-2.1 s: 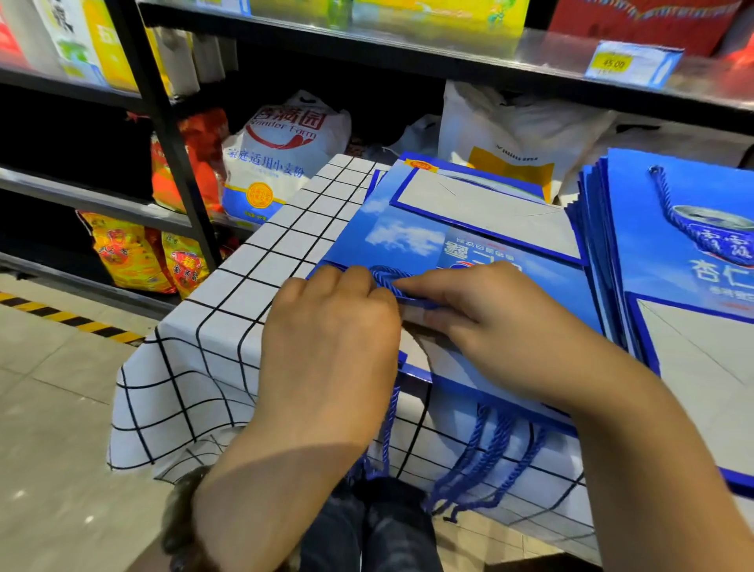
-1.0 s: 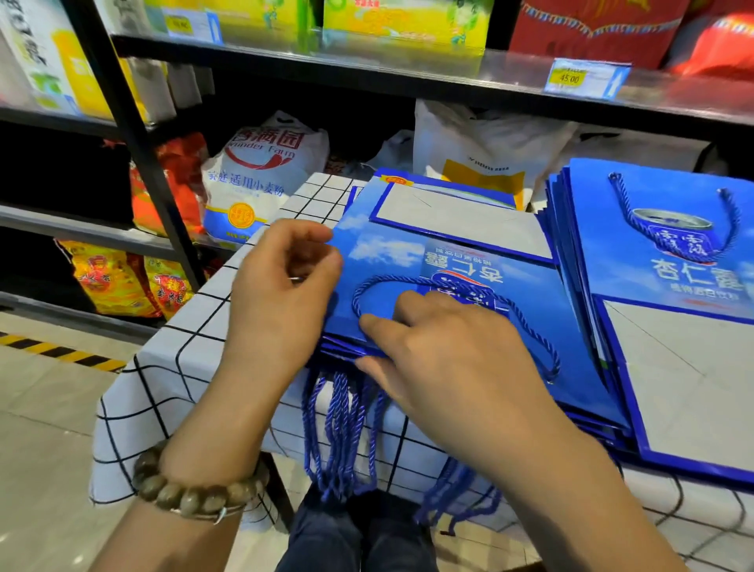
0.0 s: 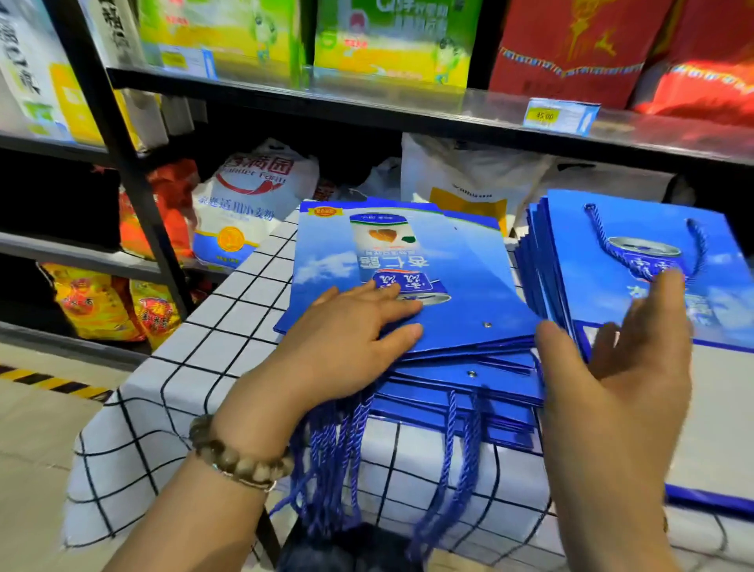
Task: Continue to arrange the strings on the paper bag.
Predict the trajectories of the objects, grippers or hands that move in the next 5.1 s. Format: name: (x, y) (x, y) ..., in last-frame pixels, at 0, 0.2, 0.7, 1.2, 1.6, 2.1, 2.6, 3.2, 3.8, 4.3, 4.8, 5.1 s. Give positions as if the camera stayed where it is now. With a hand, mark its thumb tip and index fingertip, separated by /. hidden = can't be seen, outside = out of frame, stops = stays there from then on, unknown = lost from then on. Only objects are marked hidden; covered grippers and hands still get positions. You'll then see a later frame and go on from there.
blue paper gift bag with rope handles: (401, 271) (406, 271) (403, 278) (436, 286) (393, 276) (395, 271) (391, 284) (393, 273) (397, 278) (399, 276) (398, 271) (410, 270)
left hand: (419, 321)/(428, 288) (421, 314)/(412, 292) (340, 297)/(362, 280) (381, 236)/(416, 215) (465, 340)/(455, 361) (477, 328)/(471, 242) (443, 386)/(436, 339) (446, 341)/(417, 335) (421, 412)/(416, 393) (472, 327)/(462, 316) (430, 295)/(427, 281) (431, 309)/(430, 305)
right hand: (529, 312)/(638, 254) (402, 359)/(403, 299) (380, 375)/(393, 342) (383, 364)/(393, 385) (468, 209)/(449, 235) (470, 319)/(465, 322) (458, 333)/(462, 348) (461, 354)/(431, 352) (470, 358)/(438, 345) (479, 369)/(479, 374) (468, 382)/(469, 376) (448, 381)/(433, 346)

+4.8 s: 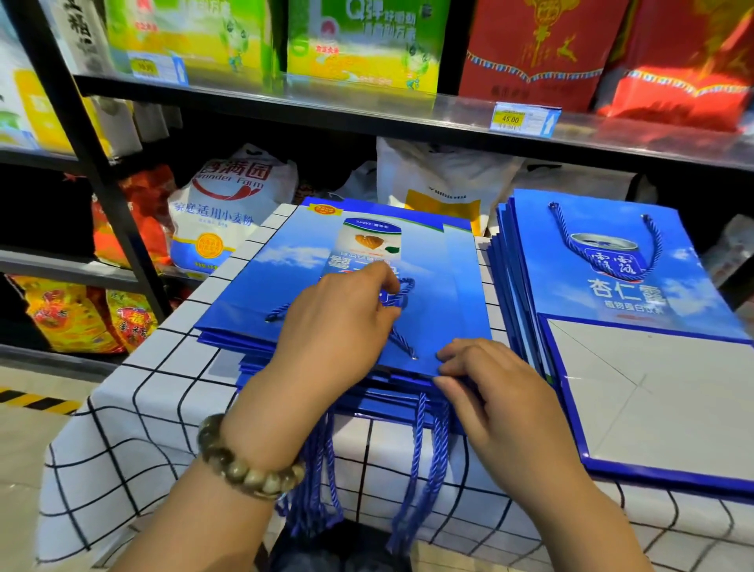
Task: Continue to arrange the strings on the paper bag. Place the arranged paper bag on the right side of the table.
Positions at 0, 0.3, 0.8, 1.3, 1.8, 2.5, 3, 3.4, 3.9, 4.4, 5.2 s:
blue paper gift bag with rope handles: (359, 269) (366, 269) (395, 234) outside (675, 271) (617, 322) (605, 318) (631, 302) stops
blue paper gift bag with rope handles: hidden hidden (377, 267) (377, 267) (377, 267) (377, 267) (377, 267) (377, 267) (390, 275) (387, 281) (395, 280)
left hand: (397, 292)/(395, 279) (390, 304)/(391, 301) (315, 266)/(293, 178) outside (606, 176)/(567, 148) (616, 309)/(572, 259) (601, 313)/(558, 269) (603, 320)/(587, 253) (399, 306)/(388, 271) (305, 350)/(337, 304) (404, 239)/(423, 215)
right hand: (433, 374)/(435, 369) (414, 374)/(401, 341) (561, 278)/(540, 281) (536, 144)/(570, 121) outside (644, 299)/(653, 280) (597, 316)/(623, 288) (607, 291)/(637, 237) (397, 337)/(393, 293) (385, 341)/(378, 310) (436, 335)/(417, 375)

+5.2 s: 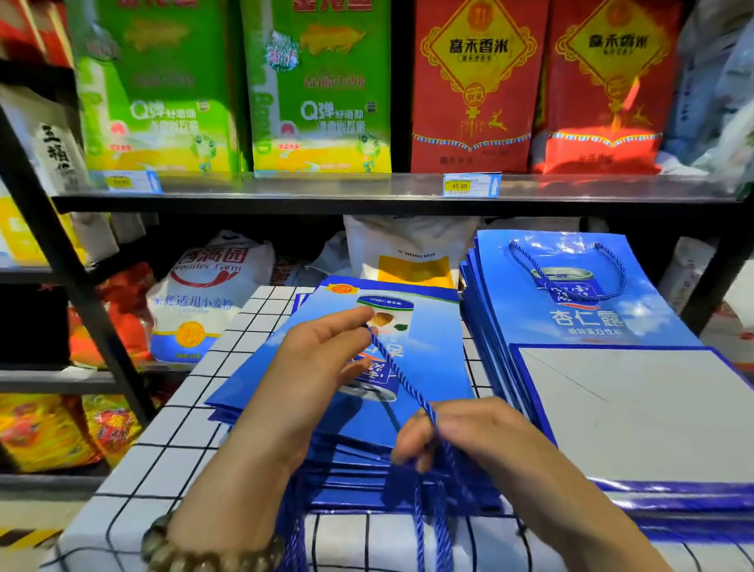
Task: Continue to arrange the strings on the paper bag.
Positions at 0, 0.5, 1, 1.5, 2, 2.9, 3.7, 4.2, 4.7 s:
blue paper gift bag with rope handles: (371, 360) (358, 369) (355, 379) (357, 379) (356, 377) (354, 379) (358, 371) (324, 269) (353, 345)
left hand: (372, 324)/(385, 301) (405, 466)/(403, 470) (381, 510)/(403, 417) (379, 495)/(388, 399) (399, 456)/(372, 412) (404, 483)/(391, 486) (437, 476)/(437, 379) (289, 284)/(299, 259) (294, 395)/(317, 388)
right hand: (414, 423)/(400, 471) (409, 439)/(414, 416) (404, 443)/(404, 432) (412, 441)/(407, 443) (413, 463)/(381, 447) (418, 465)/(389, 429) (430, 444)/(432, 424) (341, 460)/(361, 341) (424, 440)/(427, 421)

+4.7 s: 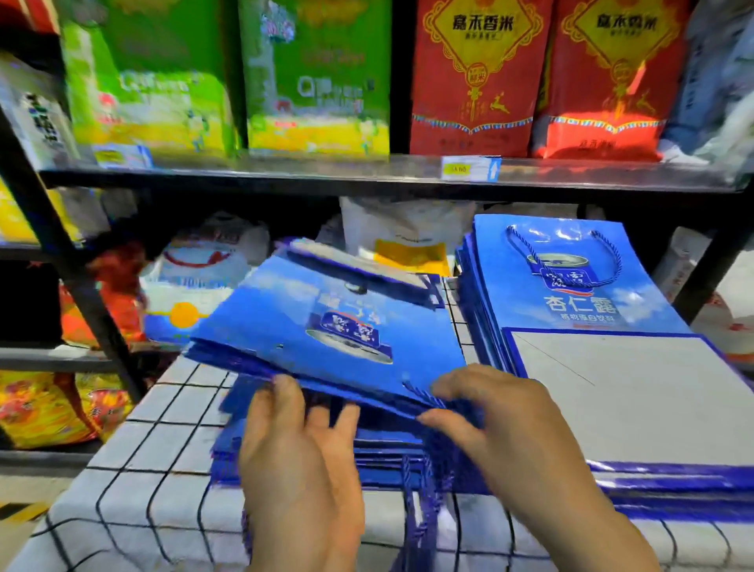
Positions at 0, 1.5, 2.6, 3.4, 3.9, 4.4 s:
blue paper gift bag with rope handles: (348, 324) (352, 345) (346, 348) (355, 346) (362, 344) (371, 352)
left hand: (287, 372)/(310, 366) (369, 424)/(358, 392) (350, 453)/(349, 406) (325, 377)/(298, 396) (348, 397)/(329, 413) (355, 379)/(343, 364)
right hand: (416, 418)/(420, 400) (386, 377)/(388, 357) (344, 380)/(310, 367) (371, 404)/(327, 383) (369, 386)/(327, 360) (340, 458)/(348, 420)

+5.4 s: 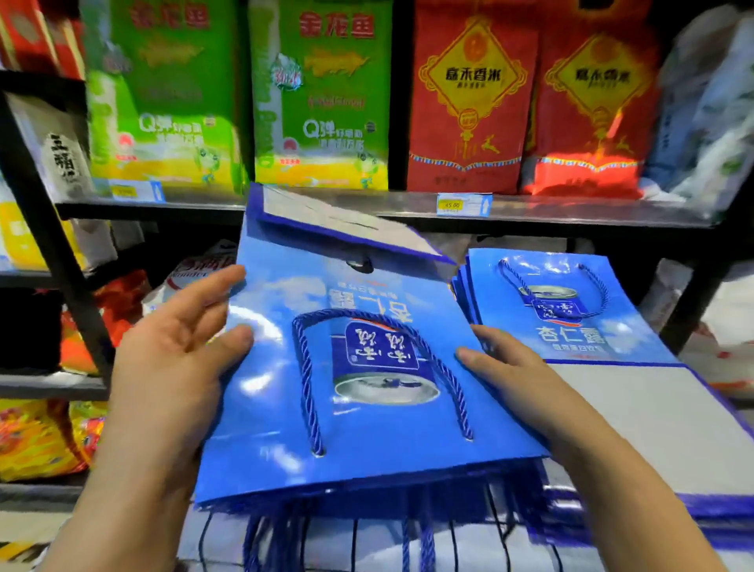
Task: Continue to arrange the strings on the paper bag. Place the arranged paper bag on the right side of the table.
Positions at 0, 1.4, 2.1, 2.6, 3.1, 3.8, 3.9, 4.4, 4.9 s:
blue paper gift bag with rope handles: (365, 342) (582, 361) (586, 347) stops
blue paper gift bag with rope handles: hidden (358, 369) (375, 365) (358, 371) stops
left hand: (251, 325)/(255, 273) (564, 380)/(535, 346) (441, 402)/(443, 361) (386, 427)/(372, 398) (420, 407)/(405, 444) (412, 464)/(400, 417) (407, 464)/(402, 435) (400, 418)/(385, 415) (413, 444)/(397, 461)
right hand: (457, 351)/(451, 333) (549, 362)/(559, 327) (489, 337)/(480, 308) (469, 399)/(439, 391) (420, 347)/(413, 349) (412, 424)/(418, 439) (405, 431)/(413, 447) (423, 450)/(393, 459) (422, 437)/(399, 429)

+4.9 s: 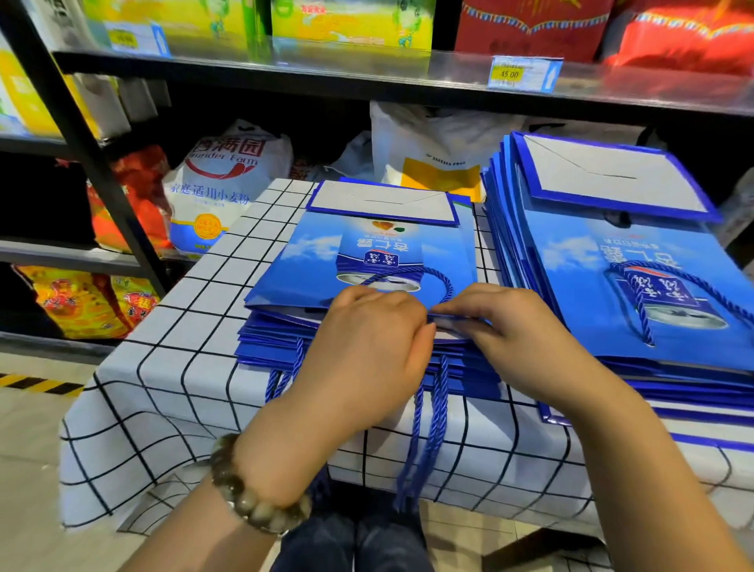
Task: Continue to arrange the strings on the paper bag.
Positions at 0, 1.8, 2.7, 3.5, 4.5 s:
blue paper gift bag with rope handles: (379, 254) (390, 215) (402, 244) (384, 248) (391, 257)
left hand: (434, 322)/(414, 340) (368, 284)/(357, 242) (465, 367)/(458, 384) (392, 291)/(398, 302) (353, 328)/(359, 307)
right hand: (442, 321)/(418, 312) (393, 315)/(406, 272) (493, 242)/(496, 236) (404, 231)/(401, 239) (367, 300)/(362, 308)

